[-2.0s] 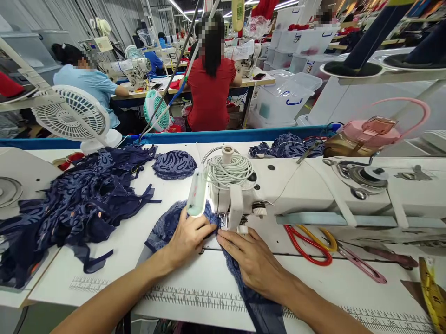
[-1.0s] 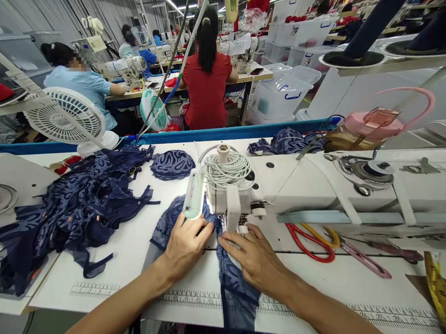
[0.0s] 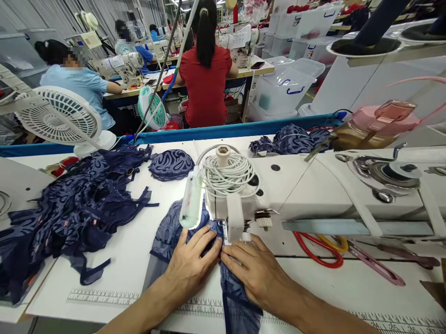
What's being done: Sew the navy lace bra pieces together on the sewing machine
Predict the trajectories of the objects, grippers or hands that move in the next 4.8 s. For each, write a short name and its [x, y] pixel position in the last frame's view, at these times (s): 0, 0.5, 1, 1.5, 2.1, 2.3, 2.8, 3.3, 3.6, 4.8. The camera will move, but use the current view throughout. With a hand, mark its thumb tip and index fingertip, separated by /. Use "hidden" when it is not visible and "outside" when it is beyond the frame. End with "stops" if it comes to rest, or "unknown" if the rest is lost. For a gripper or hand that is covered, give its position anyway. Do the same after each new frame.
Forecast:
navy lace bra: [207, 225] [206, 230] [207, 227] [182, 225] [179, 231] [183, 226] [176, 219] [178, 225] [180, 225] [178, 219]
left hand: [213, 253]/[222, 240] [204, 232]/[218, 226] [207, 238]/[219, 236] [214, 233]/[220, 230] [216, 244]/[222, 241] [215, 245]/[222, 241] [210, 231]/[217, 229] [213, 243]/[222, 241] [212, 238]/[221, 235] [209, 244]/[224, 235]
right hand: [243, 268]/[220, 256] [244, 261]/[218, 246] [244, 263]/[219, 255] [245, 258]/[221, 249] [243, 265]/[221, 261] [245, 264]/[222, 260] [245, 256]/[219, 246] [244, 265]/[220, 256] [245, 262]/[220, 250] [245, 246]/[223, 241]

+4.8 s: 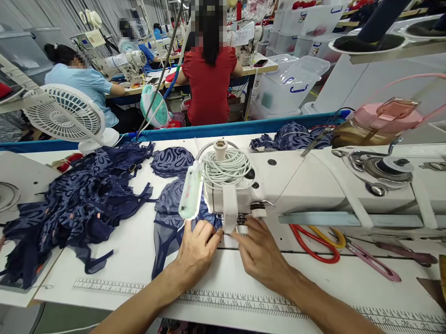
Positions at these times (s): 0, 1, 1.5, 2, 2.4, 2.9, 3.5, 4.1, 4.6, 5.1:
navy lace bra: [178, 213] [172, 204] [165, 205] [149, 242] [178, 267] [179, 259] [184, 239] [173, 250] [156, 281] [165, 238]
left hand: [208, 237]/[223, 229] [202, 220]/[214, 219] [175, 224]/[189, 224] [134, 281]/[142, 272] [190, 212]/[198, 215] [216, 233]/[217, 214] [214, 222]/[213, 212] [205, 224]/[205, 199] [168, 294]/[171, 264] unknown
right hand: [243, 240]/[222, 235] [245, 233]/[222, 222] [234, 240]/[215, 229] [183, 253]/[169, 254] [209, 265]/[211, 250] [220, 259]/[212, 249] [222, 258]/[212, 244] [229, 250]/[217, 241] [195, 252]/[185, 256] [185, 291]/[171, 283]

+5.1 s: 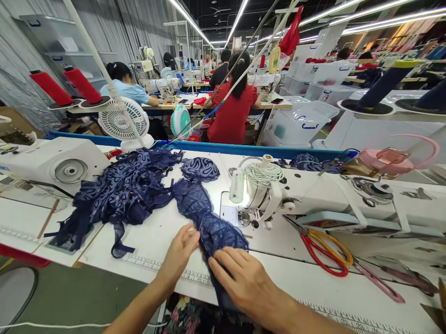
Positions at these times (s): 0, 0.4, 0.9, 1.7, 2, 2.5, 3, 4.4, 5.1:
navy lace bra: [206, 223] [207, 217] [204, 210] [215, 207] [215, 207] [213, 198] [213, 195] [252, 311] [244, 238]
right hand: [222, 265]/[210, 258] [234, 274]/[222, 268] [253, 226]/[244, 230] [241, 270]/[235, 253] [249, 239]/[241, 227] [246, 244]/[239, 234] [246, 247]/[240, 235] outside [259, 258]/[249, 244]

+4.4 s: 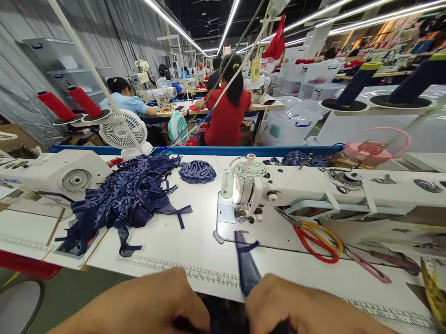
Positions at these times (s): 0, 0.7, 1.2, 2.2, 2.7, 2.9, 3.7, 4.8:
navy lace bra: [242, 289] [240, 232] [239, 236] [239, 234] [238, 233] [238, 235] [238, 238] [232, 246]
left hand: [206, 326]/[182, 325] [240, 263]/[241, 239] [251, 282]/[249, 249] [242, 247]/[244, 233] [238, 245]/[243, 234] [237, 254]/[241, 239] [244, 275]/[244, 249] [233, 237]/[238, 235]
right hand: outside/[264, 332] [254, 249]/[244, 238] [242, 225]/[243, 227] [248, 239]/[240, 233] [248, 240]/[239, 230] [251, 237]/[241, 230] [242, 220]/[242, 223] [243, 236]/[236, 232]

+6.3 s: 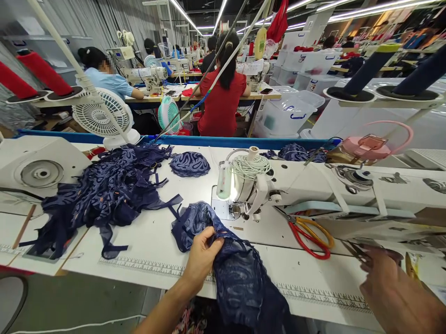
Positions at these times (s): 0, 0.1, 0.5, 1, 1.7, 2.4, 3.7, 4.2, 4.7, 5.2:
navy lace bra: [226, 250] [228, 251] [225, 241] [226, 238] [225, 238] [226, 239] [225, 250] [227, 256] [222, 251] [221, 251]
pink thread snips: hidden [331, 254] [241, 232] [248, 230] [236, 227] [236, 227] [245, 237] [244, 237] [244, 242] [244, 243]
left hand: [226, 236]/[226, 240] [228, 234]/[229, 237] [228, 226]/[230, 221] [227, 221]/[227, 220] [228, 223]/[227, 226] [228, 223]/[226, 228] [229, 240]/[233, 239] [227, 250]/[220, 260] [222, 239]/[220, 242] [219, 231]/[221, 240]

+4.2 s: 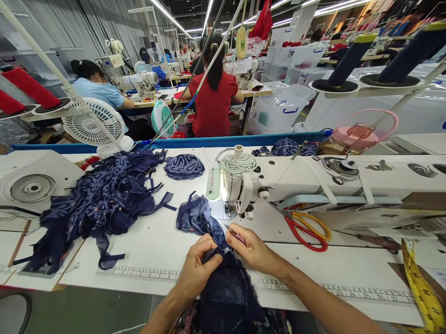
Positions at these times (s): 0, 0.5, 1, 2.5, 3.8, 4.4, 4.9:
navy lace bra: [223, 257] [218, 252] [217, 253] [222, 255] [218, 251] [220, 250] [221, 248]
pink thread snips: [238, 237] [239, 242] [238, 242] [236, 242] [236, 241] [237, 237] [237, 224]
left hand: [223, 251]/[217, 261] [218, 240]/[216, 243] [214, 233]/[217, 241] [223, 242]/[223, 245] [215, 228]/[216, 234] [217, 223]/[217, 228] [210, 222]/[216, 220]
right hand: [225, 236]/[238, 245] [224, 248]/[226, 237] [225, 242]/[229, 248] [233, 242]/[236, 242] [226, 240]/[237, 250] [227, 235]/[241, 243] [234, 232]/[236, 238]

